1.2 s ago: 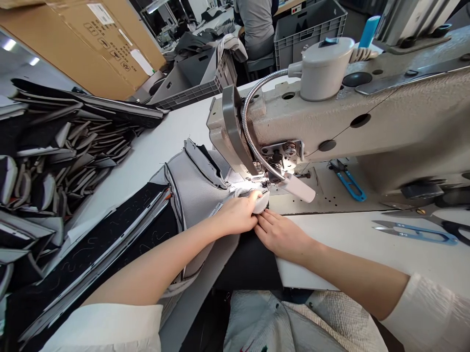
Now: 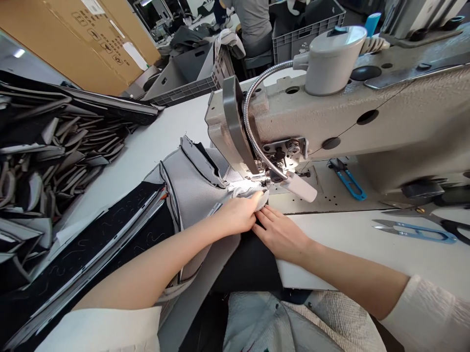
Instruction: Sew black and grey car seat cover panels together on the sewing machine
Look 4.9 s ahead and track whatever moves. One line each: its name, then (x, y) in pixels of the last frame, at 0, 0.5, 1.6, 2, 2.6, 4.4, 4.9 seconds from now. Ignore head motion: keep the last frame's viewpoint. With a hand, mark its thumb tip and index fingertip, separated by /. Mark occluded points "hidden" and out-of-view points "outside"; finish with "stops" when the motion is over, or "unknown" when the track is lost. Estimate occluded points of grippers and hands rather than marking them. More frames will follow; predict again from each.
black and grey seat cover with squiggle stitching: (166, 233) (166, 229) (169, 228) (167, 224) (168, 221) (174, 229) (175, 226)
left hand: (250, 214)/(261, 192) (244, 209)/(259, 196) (248, 208)/(263, 191) (249, 211)/(263, 196) (249, 217)/(263, 193) (258, 225)/(264, 198) (253, 234)/(259, 205)
right hand: (260, 231)/(251, 221) (261, 228)/(253, 218) (264, 233)/(251, 219) (271, 246)/(251, 233) (266, 245)/(245, 234) (228, 285)/(207, 298) (201, 308)/(176, 316)

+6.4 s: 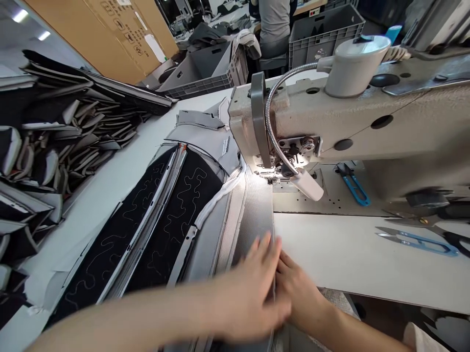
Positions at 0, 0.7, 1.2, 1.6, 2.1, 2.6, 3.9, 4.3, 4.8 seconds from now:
black and grey seat cover with squiggle stitching: (180, 225) (172, 230) (174, 220) (172, 216) (175, 211) (178, 208) (181, 192) (179, 197) (179, 192)
left hand: (278, 290)/(275, 234) (222, 317)/(245, 281) (244, 266)/(249, 234) (236, 272)/(256, 236) (242, 268)/(257, 230) (254, 245)/(266, 213) (258, 218)/(272, 194) (237, 238)/(256, 229) (242, 237)/(263, 230)
right hand: (262, 285)/(259, 282) (255, 300)/(252, 296) (249, 305)/(239, 291) (251, 292)/(246, 289) (250, 299)/(241, 290) (259, 278)/(250, 266) (265, 260)/(253, 250) (264, 265)/(263, 268) (260, 271)/(259, 272)

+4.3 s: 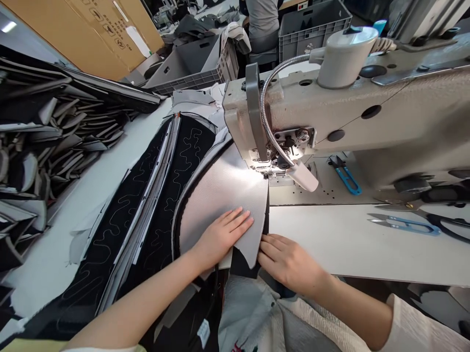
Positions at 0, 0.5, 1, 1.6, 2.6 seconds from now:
black and grey seat cover with squiggle stitching: (175, 196) (174, 191) (179, 180) (181, 168) (178, 157)
left hand: (237, 234)/(254, 223) (241, 232)/(262, 224) (242, 209)/(263, 204) (249, 190)/(261, 192) (253, 168)/(258, 170)
right hand: (264, 257)/(263, 260) (261, 263)/(259, 265) (270, 242)/(258, 232) (274, 212)/(261, 204) (270, 206)/(264, 198)

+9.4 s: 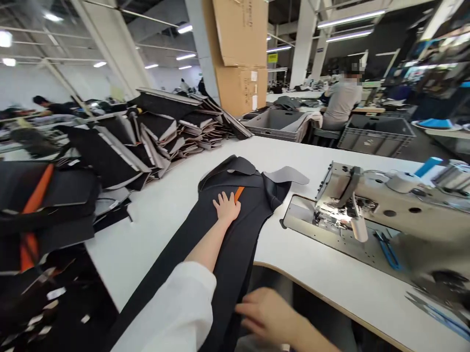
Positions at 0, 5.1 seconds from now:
black seat cover with orange stripe and grey backing: (220, 240) (224, 218)
right hand: (246, 322)/(232, 314) (241, 246)/(244, 246)

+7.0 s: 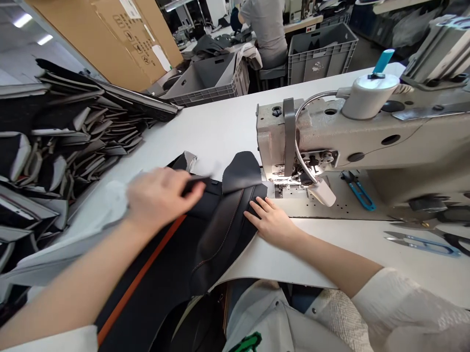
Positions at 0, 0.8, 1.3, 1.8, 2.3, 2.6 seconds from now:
black seat cover with orange stripe and grey backing: (173, 244) (192, 238) (189, 244) (191, 243) (186, 243) (187, 238)
left hand: (196, 183)/(185, 180) (260, 214)/(270, 203) (256, 203)/(258, 186) (265, 192)/(266, 183) (257, 195)/(253, 200) (257, 198)/(251, 207)
right hand: (255, 227)/(245, 214) (267, 242)/(256, 235) (266, 244)/(258, 237) (266, 246)/(257, 237) (267, 229)/(262, 225) (259, 205)/(261, 211)

